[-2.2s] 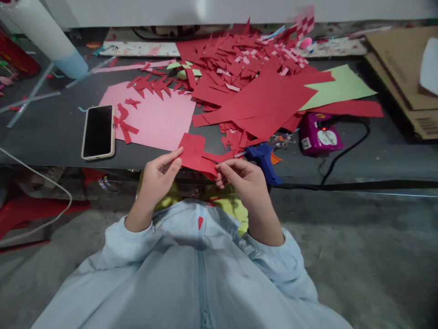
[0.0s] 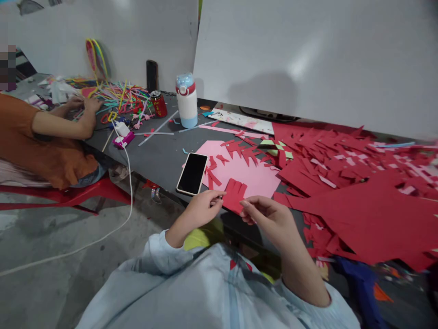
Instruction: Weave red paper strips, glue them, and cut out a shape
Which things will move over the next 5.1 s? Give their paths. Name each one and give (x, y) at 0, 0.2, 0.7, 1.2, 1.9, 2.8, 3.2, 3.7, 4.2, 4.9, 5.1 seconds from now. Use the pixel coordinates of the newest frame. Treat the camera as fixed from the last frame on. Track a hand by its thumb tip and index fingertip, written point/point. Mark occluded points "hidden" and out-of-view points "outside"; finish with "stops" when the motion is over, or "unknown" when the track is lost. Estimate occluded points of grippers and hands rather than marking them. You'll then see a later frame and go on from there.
left hand: (223, 202)/(228, 195) (214, 198)/(221, 193) (197, 187)/(203, 185) (184, 177)/(187, 175) (191, 181)/(194, 180) (198, 185)/(203, 185) (201, 186)/(206, 186) (206, 190)/(211, 191) (209, 198)/(215, 197) (212, 202)/(219, 200) (203, 191)/(208, 189)
right hand: (240, 203)/(242, 209) (237, 199)/(236, 205) (232, 199)/(230, 206) (238, 200)/(235, 204) (237, 203)/(240, 213) (249, 219)/(242, 217) (247, 217)/(240, 213) (240, 214)/(236, 216) (236, 214)/(236, 218) (239, 213)/(237, 209) (239, 215)/(238, 210)

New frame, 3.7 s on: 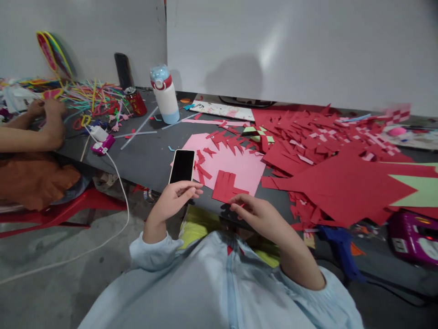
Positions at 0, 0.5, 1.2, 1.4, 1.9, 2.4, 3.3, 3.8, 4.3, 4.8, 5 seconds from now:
woven red paper piece: (225, 188) (225, 188) (225, 188) (225, 188) (225, 188) (225, 188) (225, 188) (225, 188) (225, 188) (238, 187) (246, 196)
scissors with yellow and red handles: (86, 121) (86, 121) (86, 121) (86, 121) (138, 144) (153, 151) (247, 195) (286, 219) (313, 238) (315, 283) (323, 290)
left hand: (197, 188)/(203, 188) (202, 196)/(208, 194) (206, 200)/(211, 196) (195, 190)/(199, 186) (128, 151)/(128, 147) unknown
right hand: (233, 205)/(230, 207) (230, 206)/(230, 209) (232, 205)/(230, 201) (233, 206)/(231, 201) (231, 206)/(229, 204) (227, 203)/(225, 204) (231, 195)/(231, 191) (258, 206)/(259, 197) (285, 230)/(283, 224) (283, 267)/(271, 250) (288, 276)/(272, 256)

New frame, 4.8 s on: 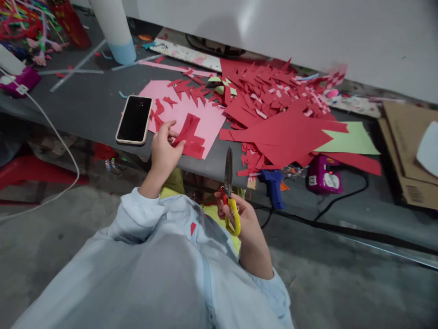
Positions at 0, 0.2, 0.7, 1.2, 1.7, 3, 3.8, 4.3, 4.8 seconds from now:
woven red paper piece: (190, 139) (193, 143) (196, 161) (206, 175) (203, 178) (212, 179) (216, 181) (216, 181) (212, 182)
scissors with yellow and red handles: (228, 193) (237, 203) (245, 209) (235, 214) (234, 222) (235, 225) (237, 226) (238, 224) (236, 222)
left hand: (180, 142)/(175, 124) (182, 148)/(189, 146) (188, 173)/(182, 176) (205, 185)/(198, 192) (211, 182)/(205, 178) (220, 194)/(213, 189) (222, 199)/(213, 200) (225, 201)/(214, 201) (227, 199)/(218, 200)
right hand: (220, 206)/(215, 197) (224, 213)/(216, 203) (228, 218)/(221, 207) (222, 224)/(213, 213) (218, 239)/(221, 228) (221, 236)/(212, 224) (225, 244)/(209, 229) (221, 243)/(209, 227) (221, 230)/(209, 226)

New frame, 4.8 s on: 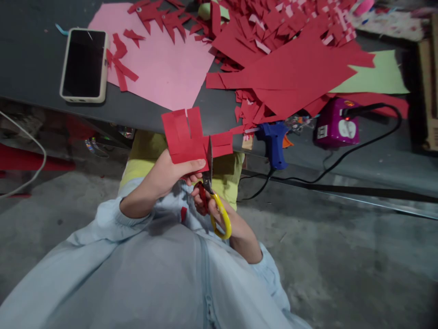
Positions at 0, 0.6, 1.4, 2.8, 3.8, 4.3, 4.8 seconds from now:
woven red paper piece: (188, 143) (186, 143) (183, 143) (178, 138) (200, 159) (195, 159) (168, 126)
scissors with yellow and red handles: (208, 186) (207, 185) (207, 185) (209, 184) (230, 160) (246, 142) (236, 160)
left hand: (209, 163)/(200, 166) (205, 164)/(199, 165) (200, 152)/(192, 156) (201, 144)/(189, 149) (182, 165)/(192, 160) (186, 149)/(188, 160) (175, 134)/(168, 135)

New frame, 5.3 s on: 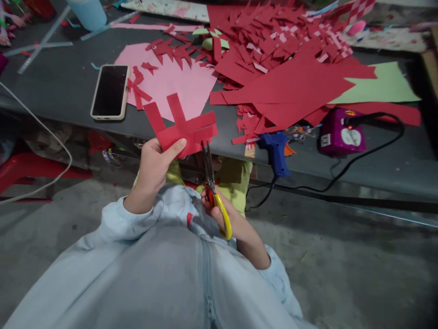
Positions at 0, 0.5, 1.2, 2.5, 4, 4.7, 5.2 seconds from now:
woven red paper piece: (179, 134) (188, 143) (193, 149) (190, 152) (191, 152) (183, 130) (183, 137)
scissors with yellow and red handles: (211, 185) (210, 185) (211, 185) (211, 184) hidden (222, 186) (226, 183)
left hand: (189, 141)/(182, 140) (199, 148)/(193, 154) (208, 152)/(199, 161) (203, 156)/(195, 163) (207, 155)/(197, 161) (181, 137)/(185, 139) (183, 144)/(180, 125)

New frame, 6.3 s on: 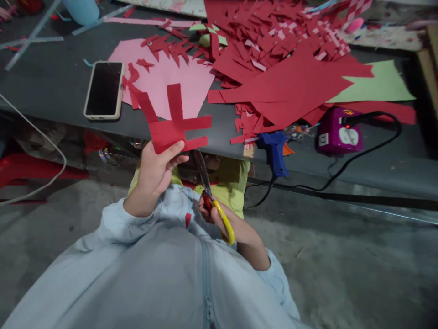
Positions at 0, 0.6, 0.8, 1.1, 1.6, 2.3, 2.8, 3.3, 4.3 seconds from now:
woven red paper piece: (169, 133) (191, 164) (198, 167) (203, 173) (205, 178) (200, 185) (200, 184) (202, 183) (202, 182)
scissors with yellow and red handles: (208, 192) (215, 197) (215, 195) (216, 192) (217, 190) (212, 191) stops
left hand: (187, 143)/(175, 136) (197, 160)/(198, 151) (184, 162)/(205, 152) (182, 168)/(210, 158) (187, 160)/(204, 156) (202, 160)/(192, 165) (202, 159)/(190, 166) (203, 158)/(190, 167) (199, 159)/(190, 167)
right hand: (209, 210)/(200, 210) (212, 204)/(205, 210) (214, 204)/(211, 211) (214, 202)/(210, 211) (210, 201)/(198, 205) (213, 217)/(209, 219) (209, 221)/(201, 214) (202, 213)/(202, 213) (202, 204)/(205, 215)

